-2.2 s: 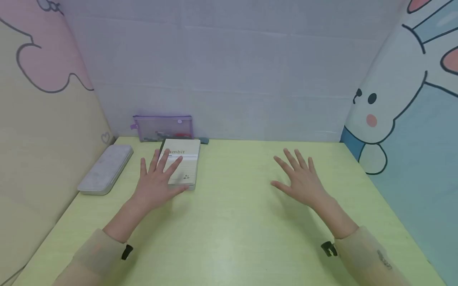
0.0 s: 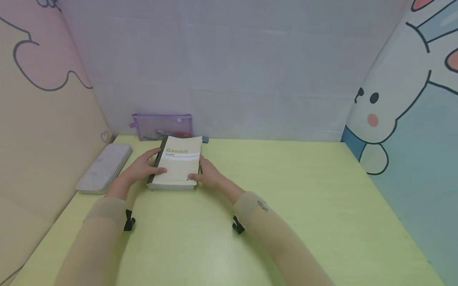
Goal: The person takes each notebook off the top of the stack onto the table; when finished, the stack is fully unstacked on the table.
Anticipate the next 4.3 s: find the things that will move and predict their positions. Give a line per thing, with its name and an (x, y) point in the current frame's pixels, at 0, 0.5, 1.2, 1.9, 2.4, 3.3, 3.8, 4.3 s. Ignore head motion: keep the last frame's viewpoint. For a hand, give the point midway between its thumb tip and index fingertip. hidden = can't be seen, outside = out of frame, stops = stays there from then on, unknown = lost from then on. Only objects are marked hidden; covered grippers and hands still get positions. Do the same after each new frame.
beige Gambit notebook: (177, 160) (184, 154) (208, 148) (225, 163) (224, 164) stops
left hand: (162, 159) (164, 152) (188, 143) (208, 157) (207, 165) (186, 152) (164, 157) (157, 161)
right hand: (190, 164) (200, 154) (226, 148) (240, 163) (238, 166) (231, 157) (210, 159) (190, 167)

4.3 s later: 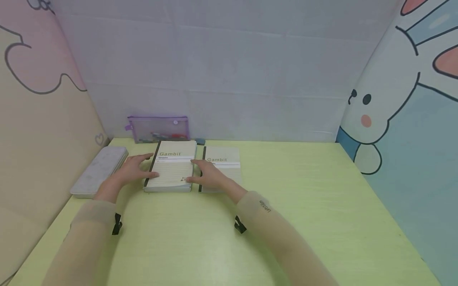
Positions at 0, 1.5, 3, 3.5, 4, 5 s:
beige Gambit notebook: (172, 164) (185, 152) (266, 161) (264, 168) stops
left hand: (154, 164) (165, 158) (247, 159) (246, 168) (246, 166) (184, 151)
right hand: (187, 169) (200, 159) (279, 162) (276, 172) (275, 170) (228, 149)

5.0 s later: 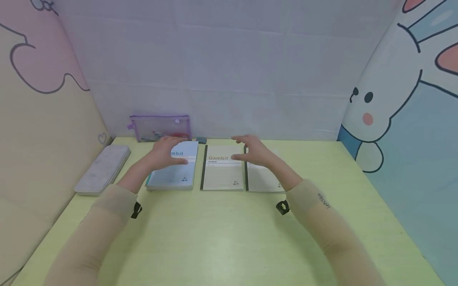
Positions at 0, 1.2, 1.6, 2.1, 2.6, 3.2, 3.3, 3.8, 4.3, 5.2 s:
blue Gambit notebook: (174, 164) (174, 163) (175, 163) (178, 158) (189, 141) (224, 120) (233, 120) (270, 123) (298, 137) (311, 167)
left hand: (186, 150) (158, 164) (159, 164) (159, 164) (167, 148) (199, 124) (207, 124) (246, 125) (274, 141) (291, 173)
right hand: (230, 148) (185, 173) (186, 173) (191, 167) (203, 150) (243, 126) (251, 126) (290, 126) (317, 139) (327, 168)

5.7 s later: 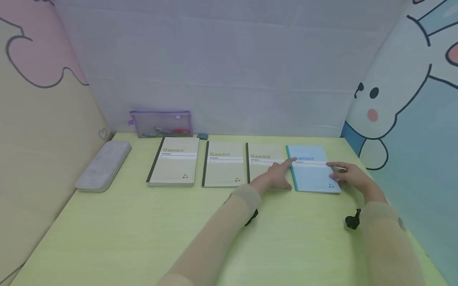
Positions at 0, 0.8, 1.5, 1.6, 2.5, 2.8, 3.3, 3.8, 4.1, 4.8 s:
left hand: (293, 173) (273, 153) (211, 138) (200, 140) (157, 156) (157, 159) (158, 160) (156, 154) (156, 148) (154, 151)
right hand: (326, 169) (310, 135) (259, 128) (250, 129) (187, 163) (183, 169) (185, 169) (189, 167) (192, 163) (196, 156)

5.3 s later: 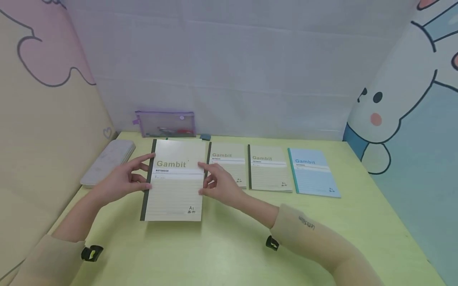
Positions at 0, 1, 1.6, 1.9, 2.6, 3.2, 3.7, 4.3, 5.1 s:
beige Gambit notebook: (175, 179) (164, 224) stops
green Gambit notebook: hidden (178, 161) (178, 161) (178, 161) (178, 161) (178, 161) (178, 159) (185, 147) (199, 146)
left hand: (152, 170) (151, 205) (150, 199) (150, 179) (155, 163) (161, 164) (161, 163) (165, 148) (179, 144)
right hand: (197, 178) (186, 214) (187, 205) (191, 187) (195, 170) (192, 170) (192, 169) (199, 158) (217, 147)

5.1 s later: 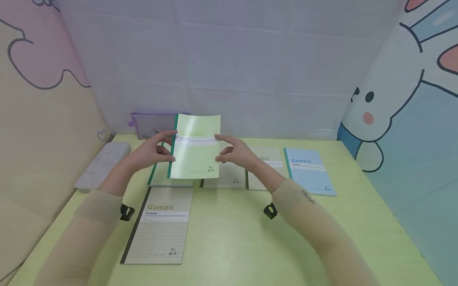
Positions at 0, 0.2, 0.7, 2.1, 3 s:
green Gambit notebook: (195, 146) (200, 150) (211, 173) (220, 226) (221, 227)
left hand: (175, 145) (179, 150) (192, 169) (200, 214) (167, 163)
right hand: (213, 147) (219, 150) (232, 172) (238, 218) (211, 174)

